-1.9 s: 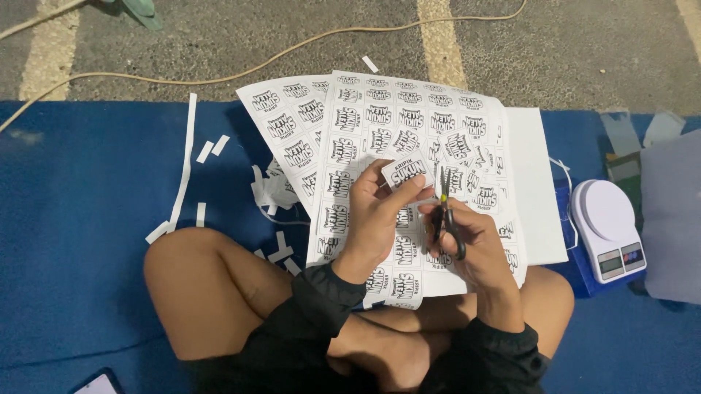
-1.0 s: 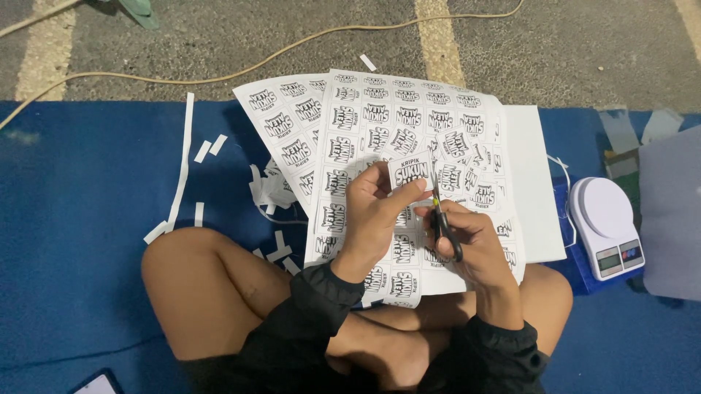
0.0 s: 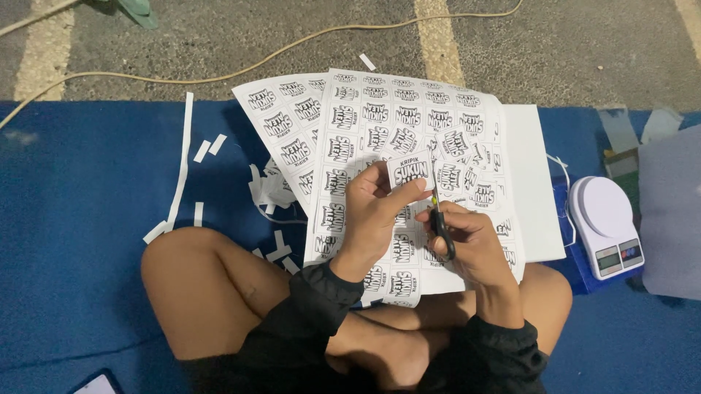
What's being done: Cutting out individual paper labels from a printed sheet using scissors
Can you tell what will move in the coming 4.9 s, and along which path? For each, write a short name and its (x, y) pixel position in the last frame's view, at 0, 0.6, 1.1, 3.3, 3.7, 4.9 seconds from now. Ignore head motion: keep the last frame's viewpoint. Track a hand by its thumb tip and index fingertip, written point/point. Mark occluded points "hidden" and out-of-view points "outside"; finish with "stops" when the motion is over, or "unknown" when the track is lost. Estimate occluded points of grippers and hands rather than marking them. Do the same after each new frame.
black and green scissors: (436, 211) (439, 213) (442, 211) (508, 187) (511, 187) (493, 187)
left hand: (423, 183)/(412, 176) (424, 187)/(413, 180) (424, 188)/(412, 182) (637, 338)/(561, 287) (365, 310)/(370, 251) outside
right hand: (428, 245)/(421, 221) (434, 250)/(423, 227) (434, 241)/(425, 220) (529, 194)/(485, 172) (529, 194)/(485, 175) (508, 194)/(467, 181)

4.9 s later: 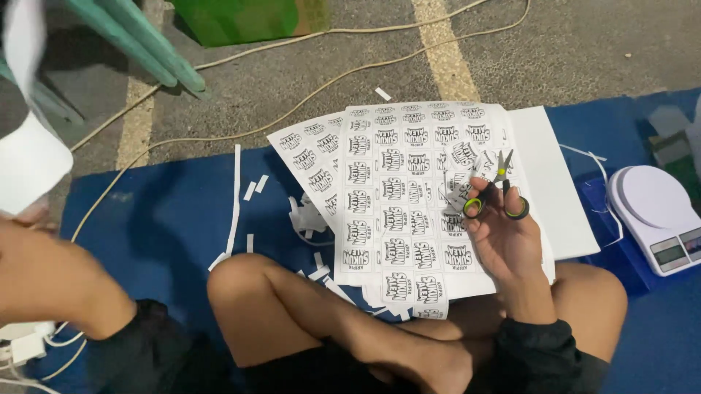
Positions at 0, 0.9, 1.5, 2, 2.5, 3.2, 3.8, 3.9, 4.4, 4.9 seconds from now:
black and green scissors: (499, 186) (494, 205) (473, 205) (470, 204) (474, 212) (464, 225) (461, 223) (460, 223) (456, 210) (413, 222)
strip of printed paper labels: (27, 137) (405, 208) (391, 193) (389, 180) (397, 181) (393, 210) (382, 192) (375, 182) (344, 174) (352, 183)
left hand: outside/(36, 222) (390, 234)/(392, 216) (362, 200)/(327, 160) (363, 146)/(342, 143) (397, 161)/(384, 112) (414, 209)/(424, 164) (409, 197)/(424, 216) (412, 193)/(407, 206) (384, 178)/(380, 184) (391, 180)/(393, 192)
right hand: (513, 191)/(475, 184) (521, 219)/(466, 193) (480, 222)/(450, 190) (473, 224)/(451, 194) (480, 233)/(451, 220) (482, 255)/(443, 207) (477, 253)/(441, 194) (473, 253)/(439, 197) (456, 245)/(437, 207) (416, 244)/(401, 228)

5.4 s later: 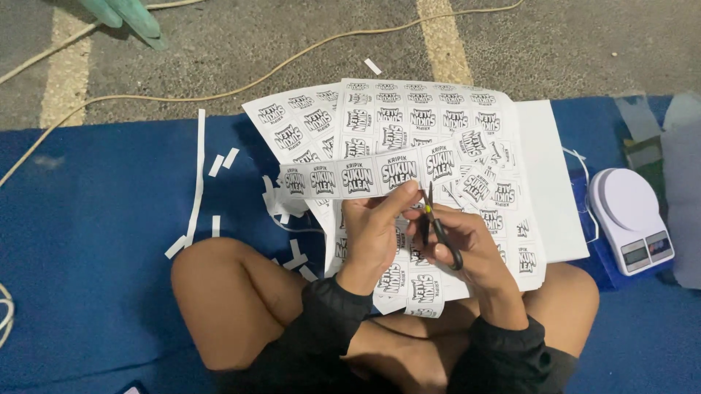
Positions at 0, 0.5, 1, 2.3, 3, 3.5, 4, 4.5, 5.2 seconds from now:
strip of printed paper labels: (364, 177) (368, 178) (367, 180) (366, 181) (364, 190) (365, 191) stops
left hand: (415, 171)/(412, 185) (422, 183)/(414, 193) (422, 180)/(413, 186) (410, 180)/(403, 202) (416, 186)/(395, 169) (414, 182)/(392, 160) (413, 182)/(386, 152) (417, 185)/(387, 151) (419, 191)/(397, 165)
right hand: (432, 249)/(409, 222) (428, 248)/(408, 223) (424, 250)/(406, 225) stops

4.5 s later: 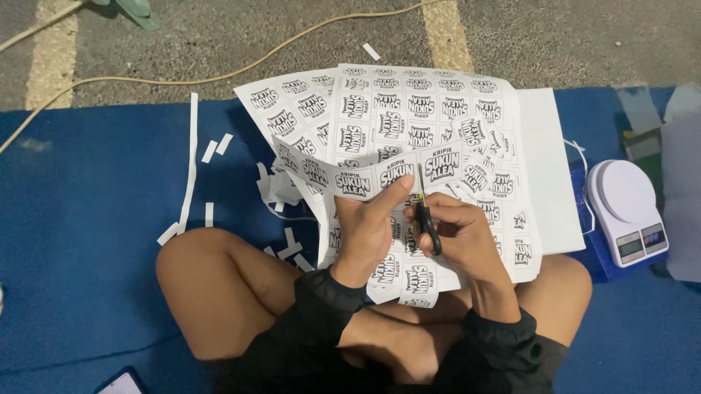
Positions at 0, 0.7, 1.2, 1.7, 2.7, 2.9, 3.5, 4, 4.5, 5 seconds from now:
black and green scissors: (423, 208) (426, 209) (428, 208) (432, 207) (444, 206) (457, 201) (476, 186) (419, 215) (418, 211) (421, 210)
strip of printed paper labels: (359, 181) (364, 182) (366, 183) (367, 184) (343, 183) (354, 178) (366, 168) (351, 166) (365, 165) (371, 167)
single printed paper label: hidden hidden (451, 174) (455, 176) (423, 204) hidden hidden hidden hidden hidden
left hand: (413, 174)/(384, 138) (416, 180)/(394, 152) (420, 175)/(399, 152) (425, 178)/(406, 158) (400, 179)/(378, 151) (407, 175)/(383, 152) (400, 173)/(397, 176) (391, 170)/(382, 166) (405, 168)/(401, 175) (411, 175)/(401, 178)
right hand: (413, 242)/(408, 215) (415, 243)/(410, 215) (417, 242)/(413, 215) (418, 239)/(411, 221) (439, 240)/(419, 220) (451, 234)/(425, 202) (466, 209)/(447, 173) (422, 254)/(408, 247) (418, 247)/(415, 251) (416, 247)/(423, 250)

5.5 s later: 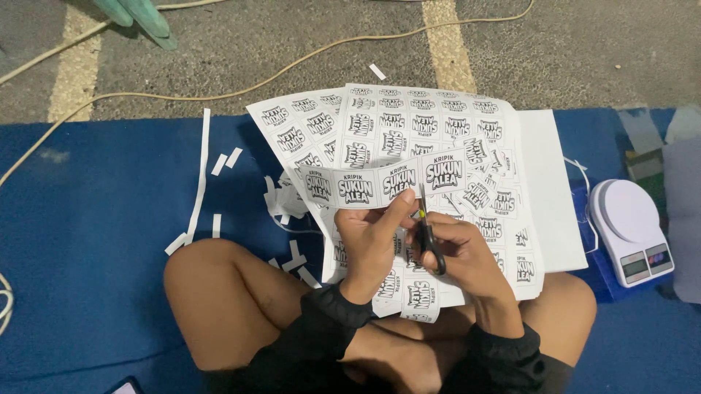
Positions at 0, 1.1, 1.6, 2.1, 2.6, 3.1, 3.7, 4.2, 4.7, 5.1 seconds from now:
strip of printed paper labels: (377, 185) (372, 198) (373, 200) (377, 202) (379, 200) (383, 202) (382, 204) (373, 204) (345, 203) (342, 205)
single printed paper label: hidden hidden hidden hidden hidden (450, 192) (454, 197) (455, 199) (418, 194) (418, 194)
left hand: (411, 194)/(405, 196) (411, 190)/(400, 178) (410, 190)/(396, 176) (416, 193)/(405, 188) (418, 192)/(405, 184) (419, 197)/(404, 193) (424, 200)/(408, 193) (425, 200)/(410, 193) (391, 187)/(351, 158) (386, 194)/(359, 174)
right hand: (417, 260)/(415, 257) (415, 263)/(406, 248) (415, 262)/(405, 247) (416, 263)/(409, 251) (416, 261)/(411, 248) (419, 262)/(413, 245) (416, 254)/(414, 246) (413, 250)/(416, 250) (412, 259)/(406, 247) (433, 255)/(416, 221)

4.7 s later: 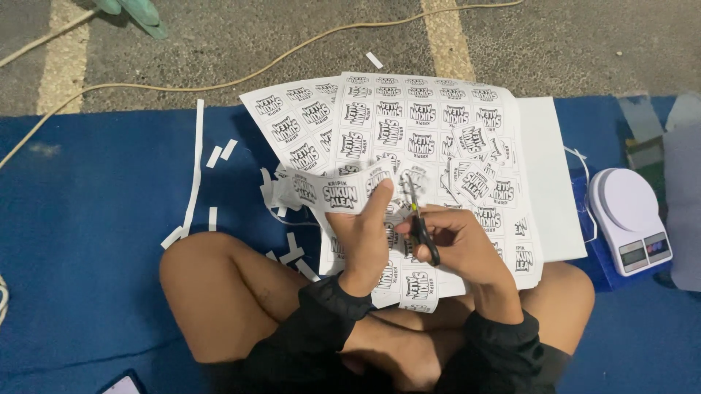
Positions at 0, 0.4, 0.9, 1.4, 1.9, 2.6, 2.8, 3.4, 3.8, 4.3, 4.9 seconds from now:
black and green scissors: (417, 218) (435, 212) (453, 208) (448, 206) (418, 221) stops
strip of printed paper labels: (341, 194) (337, 196) (372, 191) (375, 171) (371, 168) (388, 174) (390, 174) (390, 175) (389, 176) (393, 181) (394, 184)
left hand: (387, 177)/(346, 148) (383, 184)/(355, 164) (392, 189)/(383, 178) (393, 181)/(391, 175) (391, 176)/(382, 163) (406, 180)/(396, 175) (410, 181)/(401, 181) (412, 186)/(402, 179) (410, 184)/(402, 172) (409, 188)/(399, 176) (414, 189)/(402, 174)
right hand: (410, 250)/(403, 238) (430, 246)/(414, 212) (449, 240)/(430, 200) (430, 239)/(425, 196) (412, 259)/(401, 221) (423, 261)/(402, 230) (423, 256)/(403, 226) (423, 257)/(406, 228) stops

